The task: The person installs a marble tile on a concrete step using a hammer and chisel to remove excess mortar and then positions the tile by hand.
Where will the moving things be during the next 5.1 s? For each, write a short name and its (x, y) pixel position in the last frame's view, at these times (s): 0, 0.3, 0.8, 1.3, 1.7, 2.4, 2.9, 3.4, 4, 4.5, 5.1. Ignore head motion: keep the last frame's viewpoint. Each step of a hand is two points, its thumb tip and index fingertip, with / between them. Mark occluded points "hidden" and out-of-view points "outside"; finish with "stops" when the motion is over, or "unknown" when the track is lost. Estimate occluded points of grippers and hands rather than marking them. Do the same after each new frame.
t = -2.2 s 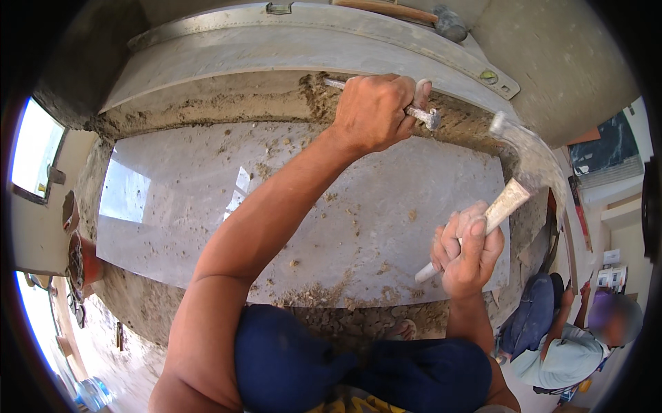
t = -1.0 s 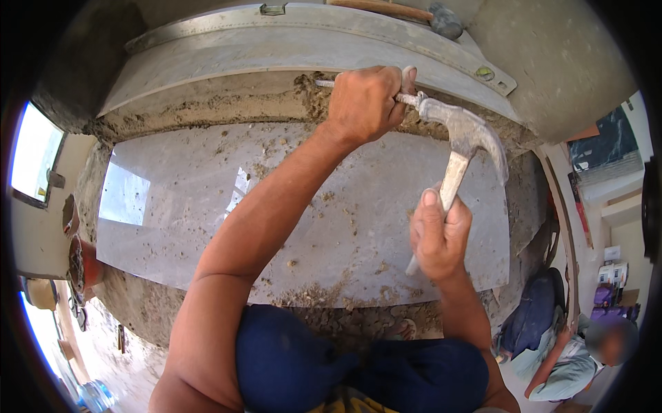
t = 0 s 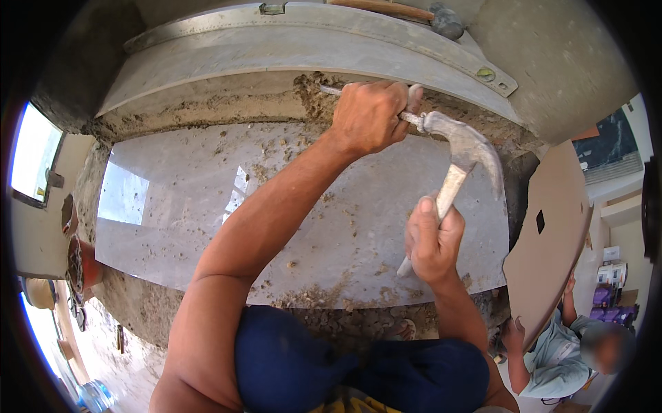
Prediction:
claw hammer with white handle: (453, 182) (455, 181) (498, 201) (476, 176) (498, 201) (466, 185) (484, 206) (458, 201) (468, 200) (458, 192) (470, 196)
steel rebar chisel: (374, 106) (373, 105) (377, 103) (372, 98) (375, 100) (371, 105) (376, 104) (375, 103) (377, 99) (372, 106) (383, 149)
left hand: (415, 99)/(393, 110) (412, 100)/(395, 106) (416, 89)/(395, 102) (415, 84)/(392, 101) (415, 84)/(390, 101) (406, 107)/(398, 106) (421, 102)/(401, 109) (420, 96)/(396, 106) (423, 94)/(399, 105) (416, 106)/(397, 113) (420, 155)/(399, 160)
right hand: (438, 205)/(430, 224) (438, 199)/(430, 222) (444, 198)/(432, 218) (449, 195)/(437, 217) (449, 197)/(442, 221) (443, 199)/(435, 223) (456, 217)/(441, 239) (432, 219)/(420, 237) (434, 215)/(422, 234) (440, 210)/(430, 231) (454, 211)/(439, 232)

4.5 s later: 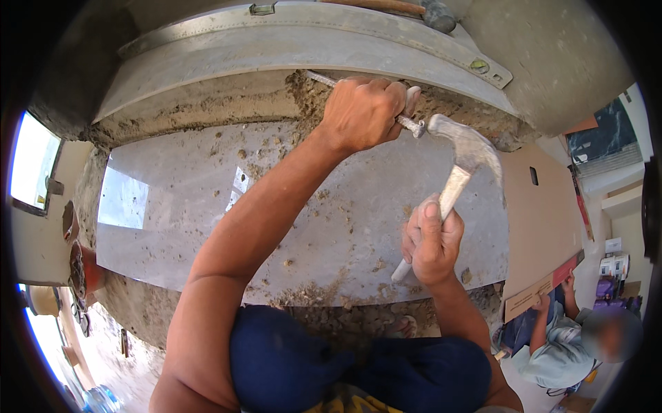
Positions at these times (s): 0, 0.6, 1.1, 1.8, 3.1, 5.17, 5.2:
claw hammer with white handle: (454, 186) (467, 190) (495, 199) (482, 201) (535, 204) (476, 140) (479, 139)
steel rebar chisel: (366, 101) (379, 145) (392, 131) (399, 114) (397, 101) (389, 92) (388, 93)
left hand: (410, 101)/(391, 108) (416, 150)/(395, 155) (428, 132)/(413, 136) (435, 107)/(420, 113) (421, 94)/(420, 90) (408, 91)/(410, 78) (408, 92)/(409, 79)
right hand: (436, 205)/(428, 226) (451, 205)/(436, 227) (480, 215)/(460, 238) (467, 220)/(456, 229) (492, 197)/(474, 217) (472, 161)/(465, 191) (477, 161)/(468, 192)

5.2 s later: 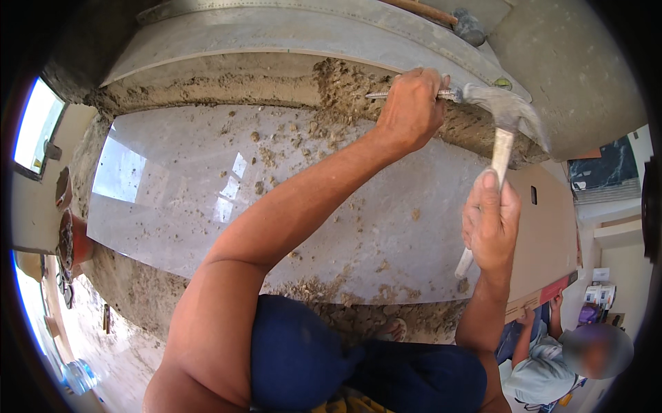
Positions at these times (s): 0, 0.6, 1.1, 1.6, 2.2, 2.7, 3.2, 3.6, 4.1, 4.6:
claw hammer with white handle: (501, 155) (542, 204) (508, 211) (506, 226) (548, 256) (510, 201) (504, 210) (488, 214) (456, 215) (460, 209)
steel rebar chisel: (414, 95) (430, 153) (432, 157) (444, 124) (447, 118) (435, 131) (429, 163) (414, 140) (404, 137) (405, 133)
left hand: (434, 97)/(437, 85) (455, 158)/(448, 160) (463, 166)/(448, 168) (478, 125)/(463, 131) (476, 117)/(467, 119) (469, 134)/(456, 135) (459, 174)/(447, 176) (445, 147)/(430, 151) (441, 144)/(425, 146) (441, 137)/(426, 141)
right hand: (497, 175)/(483, 203) (525, 213)/(500, 234) (499, 224)/(480, 243) (491, 234)/(476, 247) (518, 237)/(495, 250) (495, 213)/(479, 235) (491, 221)/(475, 240) (471, 226)/(458, 244) (448, 233)/(447, 232) (457, 224)/(455, 239)

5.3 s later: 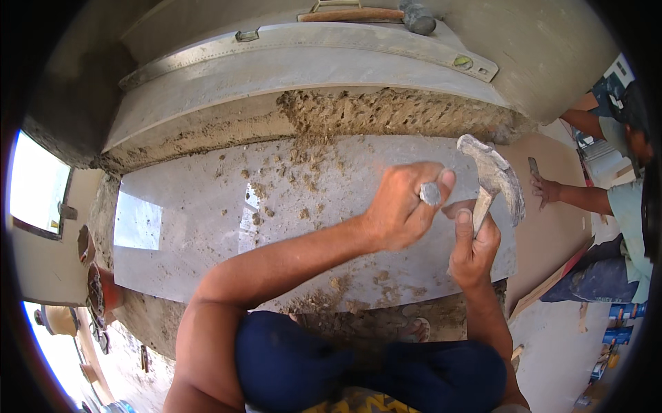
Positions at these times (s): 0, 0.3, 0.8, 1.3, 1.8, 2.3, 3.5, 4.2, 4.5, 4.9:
claw hammer with white handle: (483, 204) (483, 227) (493, 254) (447, 273) (449, 274) (447, 272) (440, 276) (490, 246) (475, 251) (460, 243)
steel rebar chisel: (426, 194) (429, 233) (468, 264) (417, 292) (421, 296) (420, 292) (421, 296) (482, 262) (467, 260) (450, 256)
left hand: (447, 171)/(426, 199) (463, 215)/(450, 253) (427, 210)/(421, 189) (475, 170)/(483, 150) (419, 154)/(430, 137) (295, 165)/(302, 143) (336, 167)/(343, 141) (377, 326)/(406, 299) (223, 162)/(211, 156) (295, 164)/(284, 144)
right hand: (462, 210)/(454, 214) (466, 233)/(450, 238) (480, 261)/(469, 282) (440, 283)/(436, 303) (446, 284)/(436, 302) (439, 283)/(435, 301) (431, 287)/(430, 302) (481, 254)/(475, 271) (467, 257)/(461, 268) (451, 249)/(444, 272)

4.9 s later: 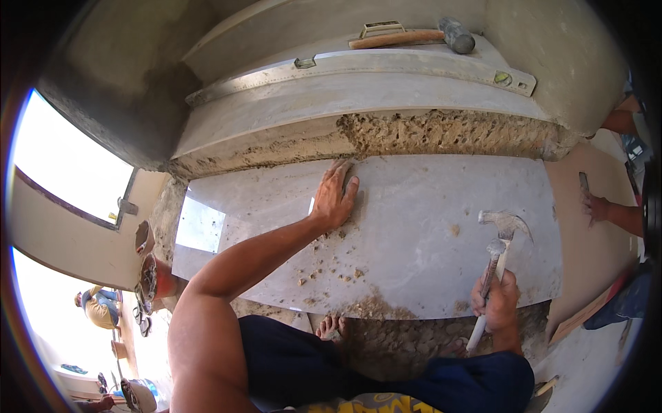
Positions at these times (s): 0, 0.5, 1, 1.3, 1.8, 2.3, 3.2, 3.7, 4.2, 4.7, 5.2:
claw hammer with white handle: (501, 260) (479, 271) (505, 260) (559, 270) (604, 287) (604, 290) (567, 218) outside (587, 143) (535, 214) (537, 223)
steel rebar chisel: (490, 273) (464, 294) (484, 275) (552, 285) (605, 308) (605, 309) (558, 229) outside (477, 60) (452, 140) (400, 152)
left hand: (353, 180)/(343, 162) (387, 217)/(398, 185) (427, 339)/(461, 321) (465, 231)/(462, 192) (530, 287)/(545, 255) (542, 290)/(559, 262) (283, 282)/(265, 264) unknown
right hand: (492, 266)/(484, 289) (468, 278)/(464, 300) (498, 269)/(487, 293) (552, 274)/(538, 294) (597, 287)/(579, 307) (598, 292)/(581, 310) (556, 229)/(543, 256) outside/(309, 50) (579, 124)/(560, 159) (529, 209)/(520, 243) (527, 231)/(510, 249)

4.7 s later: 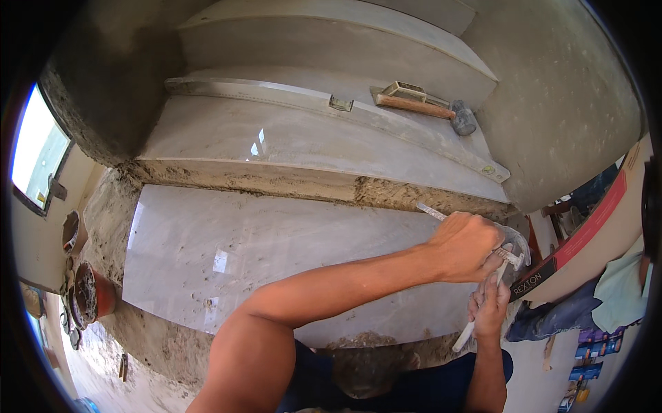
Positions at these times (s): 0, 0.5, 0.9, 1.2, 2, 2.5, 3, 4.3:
claw hammer with white handle: (499, 277) (501, 284) (479, 292) (474, 307) (450, 295) (457, 298) (479, 332) (485, 316)
steel rebar chisel: (468, 232) (420, 225) (396, 206) (394, 203) (394, 201) (392, 197) stops
left hand: (492, 258)/(487, 248) (447, 247)/(426, 240) (432, 217)/(406, 220) (429, 211)/(403, 217) (427, 205)/(402, 214) (424, 198)/(402, 210) (425, 193)/(404, 208) (425, 185)/(404, 202)
right hand: (496, 274)/(486, 293) (495, 288)/(481, 296) (472, 299)/(457, 298) (464, 311)/(448, 312) (441, 309)/(432, 309) (439, 303)/(432, 307) (445, 302)/(438, 305) (454, 315)/(446, 311)

